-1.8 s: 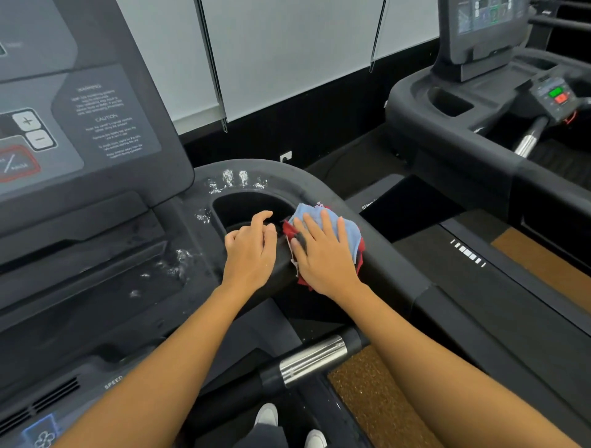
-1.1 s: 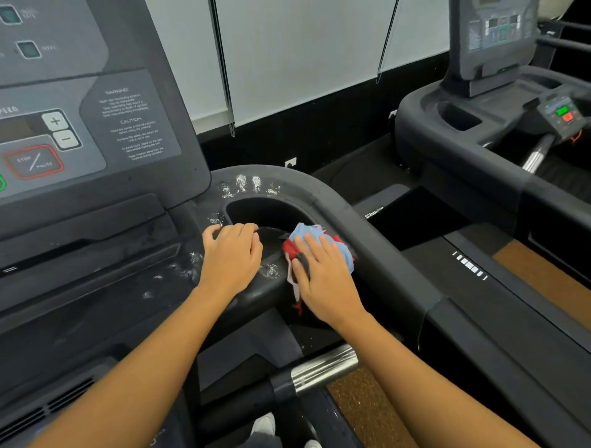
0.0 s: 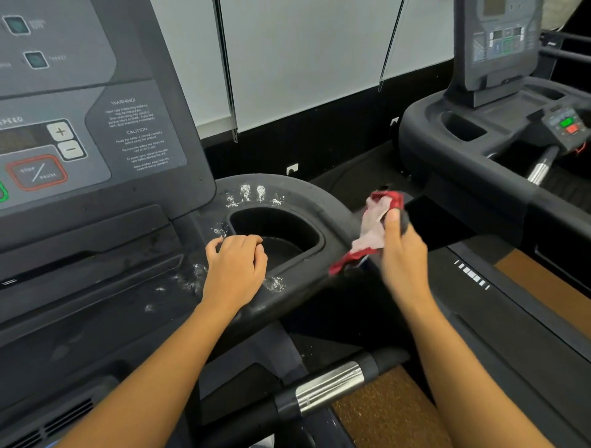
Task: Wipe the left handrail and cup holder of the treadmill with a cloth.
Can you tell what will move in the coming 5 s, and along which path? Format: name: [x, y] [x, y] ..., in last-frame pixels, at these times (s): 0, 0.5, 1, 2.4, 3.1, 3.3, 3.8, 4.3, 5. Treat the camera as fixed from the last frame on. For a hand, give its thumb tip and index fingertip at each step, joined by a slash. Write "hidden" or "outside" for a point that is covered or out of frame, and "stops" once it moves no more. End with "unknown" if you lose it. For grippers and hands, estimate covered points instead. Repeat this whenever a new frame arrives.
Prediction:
blue, red and navy cleaning cloth: [376, 226] [342, 233] [302, 192] [271, 186] [290, 176] [278, 174] [268, 177] [271, 197] [259, 194]
left hand: [258, 245]/[261, 245] [259, 246]/[262, 243] [261, 247]/[262, 247] [260, 249]/[261, 245] [305, 197]/[307, 180] [302, 182]/[288, 167] [258, 186]/[268, 156] [271, 196]/[269, 184] [282, 195]/[289, 181]
right hand: [394, 208]/[377, 218] [336, 235]/[322, 223] [295, 197]/[289, 180] [264, 191]/[254, 175] [290, 187]/[295, 172] [288, 179]/[272, 172] [326, 179]/[324, 174] [316, 193]/[321, 186] [314, 194]/[321, 187]

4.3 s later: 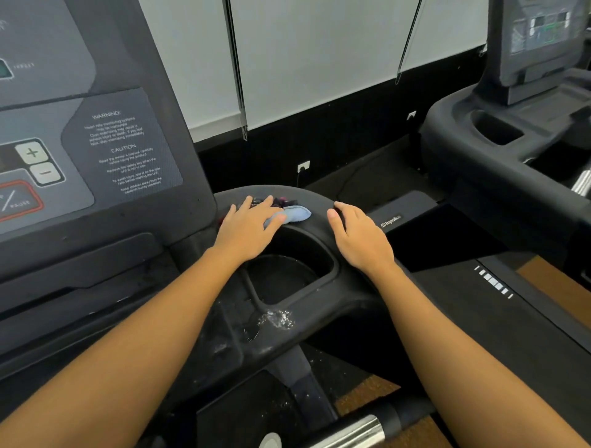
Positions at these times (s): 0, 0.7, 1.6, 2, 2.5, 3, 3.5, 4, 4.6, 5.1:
blue, red and navy cleaning cloth: [280, 212] [266, 209] [274, 208] [239, 215] [221, 232] [210, 246] [221, 254] [228, 291] [230, 303] [245, 336]
left hand: [280, 213]/[278, 198] [292, 211]/[301, 194] [295, 203]/[299, 187] [239, 209]/[238, 195] [230, 238]/[211, 210] [225, 248]/[216, 245] [225, 234]/[228, 220] [239, 266]/[227, 237] [239, 281]/[227, 258] [258, 315]/[245, 288]
right hand: [330, 211]/[336, 200] [328, 212]/[336, 202] [325, 213]/[336, 201] [327, 211]/[335, 201] [326, 210]/[335, 201] [327, 211]/[335, 200] [326, 214]/[336, 201] [324, 216]/[336, 201] [326, 215]/[336, 201] [336, 209]/[333, 226]

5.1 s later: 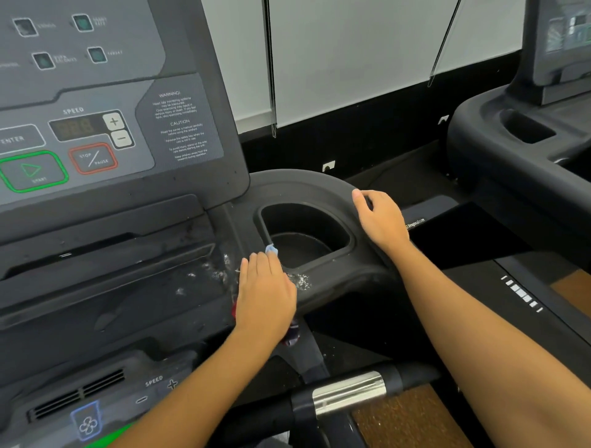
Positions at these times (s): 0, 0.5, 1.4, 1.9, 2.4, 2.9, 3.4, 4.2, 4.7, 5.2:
blue, red and navy cleaning cloth: [267, 294] [301, 305] [340, 266] [318, 280] [320, 289] [305, 277] [304, 203] [287, 241] [289, 243] [297, 263]
left hand: [279, 276]/[269, 253] [296, 277]/[293, 240] [240, 288]/[231, 264] [225, 286]/[227, 265] [230, 286]/[234, 266] [240, 276]/[246, 256] [255, 280]/[238, 269] [254, 279]/[240, 265] [256, 275]/[243, 254] [255, 273]/[245, 244]
right hand: [355, 190]/[352, 207] [332, 274]/[322, 262] [319, 274]/[340, 246] [307, 287]/[319, 259] [314, 298]/[321, 270] [304, 277]/[303, 284] [305, 202]/[312, 211] [300, 256]/[273, 243] [304, 256]/[286, 239] [295, 262]/[307, 269]

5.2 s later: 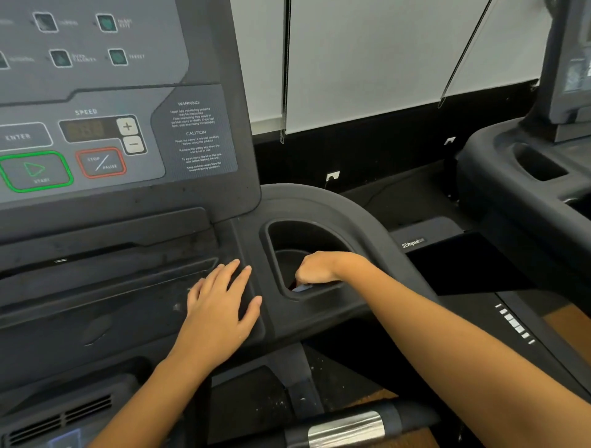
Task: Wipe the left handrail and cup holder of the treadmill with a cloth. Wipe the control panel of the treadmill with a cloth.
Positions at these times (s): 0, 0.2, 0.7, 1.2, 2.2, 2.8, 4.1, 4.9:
blue, red and navy cleaning cloth: [301, 285] [303, 285] [309, 284] [290, 230] [272, 265] [241, 287] [235, 275] [177, 296]
left hand: [259, 298]/[249, 262] [258, 298]/[250, 261] [257, 297]/[250, 261] [257, 297]/[251, 264] [254, 270]/[248, 245] [259, 288]/[238, 249] [257, 274]/[247, 242] [193, 302]/[189, 266]
right hand: [299, 283]/[311, 293] [295, 281]/[302, 292] [307, 278]/[321, 276] [303, 224]/[302, 222] [277, 240]/[262, 234] [273, 262]/[271, 245] [269, 263]/[274, 249] [266, 263]/[273, 246]

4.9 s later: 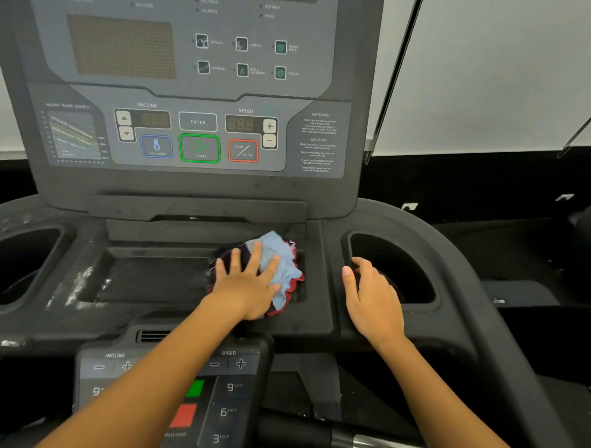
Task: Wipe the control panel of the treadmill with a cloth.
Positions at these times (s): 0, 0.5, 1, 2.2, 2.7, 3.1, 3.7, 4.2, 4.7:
blue, red and navy cleaning cloth: [263, 273] [276, 298] [282, 299] [262, 307] [257, 307] [194, 298] [212, 264] [215, 264] [183, 275]
left hand: [275, 282]/[278, 251] [290, 300]/[300, 277] [305, 306]/[298, 273] [262, 321]/[261, 297] [264, 321]/[259, 295] [209, 305]/[195, 298] [221, 248]/[213, 231] [147, 256]/[155, 242] [89, 274]/[91, 263]
right hand: [346, 267]/[354, 254] [344, 266]/[353, 255] [331, 258]/[335, 247] [348, 266]/[340, 259] [330, 261]/[322, 255] [354, 271]/[345, 264] [268, 278]/[262, 258] [214, 269]/[222, 232] [189, 289]/[171, 263]

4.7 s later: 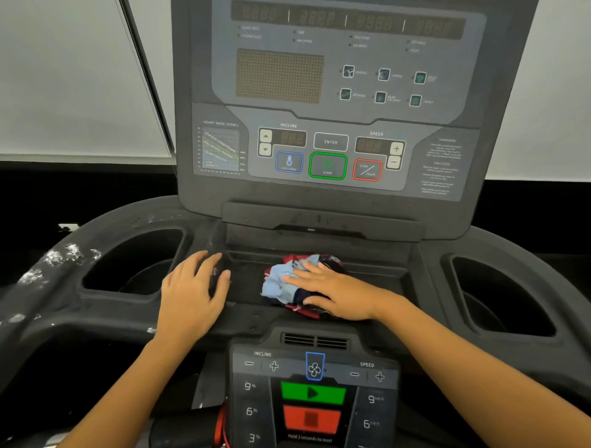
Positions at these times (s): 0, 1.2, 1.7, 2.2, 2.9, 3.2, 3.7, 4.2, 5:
blue, red and navy cleaning cloth: [297, 283] [226, 310] [225, 309] [244, 273] [244, 260] [237, 257] [254, 272] [258, 261] [225, 253]
left hand: [226, 274]/[217, 264] [190, 266]/[206, 260] [186, 267]/[202, 259] [215, 250]/[211, 236] [240, 258]/[220, 219] [265, 259]/[222, 223] [278, 279]/[264, 242] [277, 270]/[272, 233] [230, 265]/[238, 233]
right hand: [304, 297]/[286, 270] [239, 321]/[209, 305] [239, 320]/[208, 301] [241, 263]/[240, 240] [289, 269]/[277, 249] [310, 280]/[300, 252] [310, 280]/[299, 252] [317, 279]/[308, 252] [317, 279]/[307, 253]

